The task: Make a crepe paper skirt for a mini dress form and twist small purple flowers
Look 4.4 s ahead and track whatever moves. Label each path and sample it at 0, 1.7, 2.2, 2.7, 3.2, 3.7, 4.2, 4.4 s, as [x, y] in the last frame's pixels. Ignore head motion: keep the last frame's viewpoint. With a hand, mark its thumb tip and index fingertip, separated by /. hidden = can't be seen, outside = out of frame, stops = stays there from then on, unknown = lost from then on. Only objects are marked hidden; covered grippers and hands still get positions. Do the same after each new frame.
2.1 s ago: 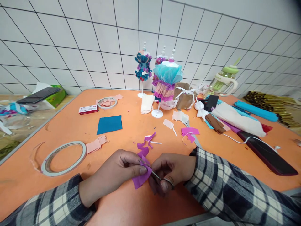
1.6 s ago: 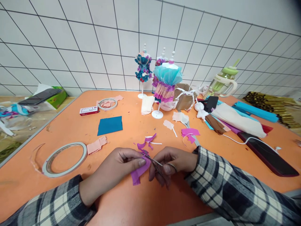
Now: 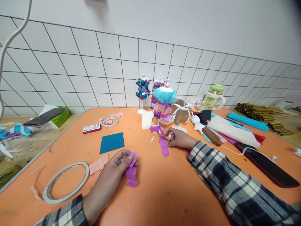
purple crepe paper strip: [132, 169] [148, 158] [150, 157] [157, 157] stops
large white tape roll: [67, 182] [67, 182] [90, 164] [118, 144] [145, 163] [133, 174] [134, 165] [134, 168]
left hand: [135, 155]/[133, 160] [100, 143]/[96, 147] unknown
right hand: [169, 145]/[166, 137] [153, 162]/[148, 153] [153, 162]/[147, 160] [144, 169]/[140, 148] [150, 161]/[150, 159] [147, 191]/[145, 162] [151, 182]/[149, 173] [151, 178]/[150, 178]

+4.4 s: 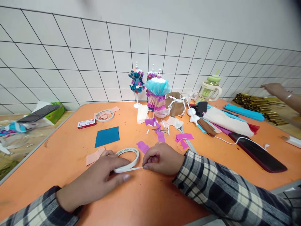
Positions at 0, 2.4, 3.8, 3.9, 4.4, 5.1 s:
large white tape roll: [126, 159] hidden [77, 154] stops
right hand: [144, 168]/[143, 168] [168, 129]/[170, 129] [155, 153]/[148, 153] [155, 154]/[149, 156] [153, 159]/[152, 160] [151, 158]/[153, 161]

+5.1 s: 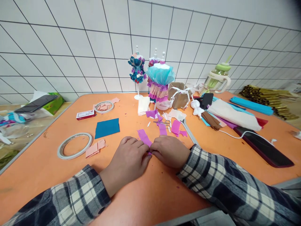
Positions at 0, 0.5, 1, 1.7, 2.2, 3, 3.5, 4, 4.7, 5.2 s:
purple crepe paper strip: [145, 140] [146, 139] [145, 140] [149, 140] [151, 141] [148, 141] [151, 142] [149, 143] stops

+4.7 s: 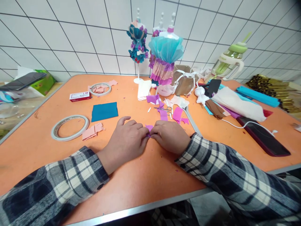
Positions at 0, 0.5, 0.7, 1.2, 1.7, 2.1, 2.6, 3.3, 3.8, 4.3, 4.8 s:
purple crepe paper strip: [149, 130] [149, 130] [150, 131] [149, 134] [149, 133] [151, 133] [150, 134] [147, 136] [148, 136] [141, 125] [141, 126]
left hand: [147, 136]/[145, 137] [146, 137]/[144, 139] [147, 136]/[145, 137] [147, 134]/[146, 136] [147, 134]/[143, 138] [147, 134]/[145, 138] [147, 134]/[144, 137] [147, 134]/[146, 136] [141, 134]/[144, 138] [139, 127]/[138, 131] [138, 127]/[139, 131]
right hand: [152, 134]/[152, 137] [151, 134]/[152, 135] [151, 133]/[153, 136] [151, 133]/[153, 135] [153, 133]/[152, 134] [153, 133]/[152, 133] [153, 132]/[153, 135] [151, 134]/[152, 135] [158, 123]/[156, 124] [169, 114]/[172, 115] [173, 108]/[172, 110]

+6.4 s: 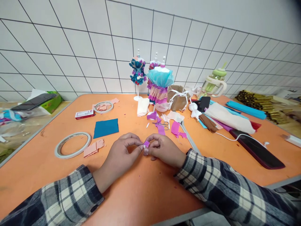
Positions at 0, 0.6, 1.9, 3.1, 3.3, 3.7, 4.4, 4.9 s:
purple crepe paper strip: [146, 144] [148, 146] [143, 142] [140, 141] [141, 142] [135, 134] [142, 143] [138, 135]
small white tape piece: [146, 150] [148, 150] [146, 149] [152, 140] stops
left hand: [142, 146]/[144, 150] [143, 147]/[146, 152] [140, 143]/[141, 147] [139, 144]/[140, 150] [140, 145]/[141, 150] [136, 137]/[137, 140] [141, 145]/[141, 149] [139, 141]/[141, 142]
right hand: [141, 153]/[146, 145] [146, 150]/[149, 147] [142, 154]/[151, 145] [152, 141]/[152, 139] [151, 144]/[148, 135] [155, 138]/[152, 135] [150, 142]/[154, 141] [151, 140]/[153, 141]

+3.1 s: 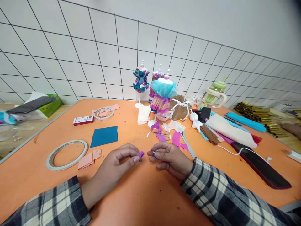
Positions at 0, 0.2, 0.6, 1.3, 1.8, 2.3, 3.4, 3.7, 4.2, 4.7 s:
purple crepe paper strip: [142, 154] [142, 155] [136, 145] [143, 156] [140, 147] [144, 157] [147, 159] [150, 162] [146, 157] [146, 160]
small white tape piece: [154, 153] [152, 152] [151, 151] [152, 154] [152, 152] [143, 161] [146, 164] [149, 167] [145, 161] [145, 163]
left hand: [140, 157]/[141, 163] [141, 158]/[142, 163] [138, 149]/[138, 152] [142, 158]/[142, 162] [140, 154]/[142, 154] [145, 162]/[145, 168] [144, 161]/[146, 166] [146, 165]/[148, 170] [142, 164]/[144, 168] [144, 166]/[144, 168]
right hand: [154, 155]/[153, 151] [153, 157]/[150, 147] [157, 150]/[154, 147] [151, 155]/[155, 153] [152, 153]/[154, 154] [151, 170]/[145, 167] [151, 159]/[147, 151] [150, 160]/[148, 162] [149, 162]/[146, 162] [149, 163]/[147, 165]

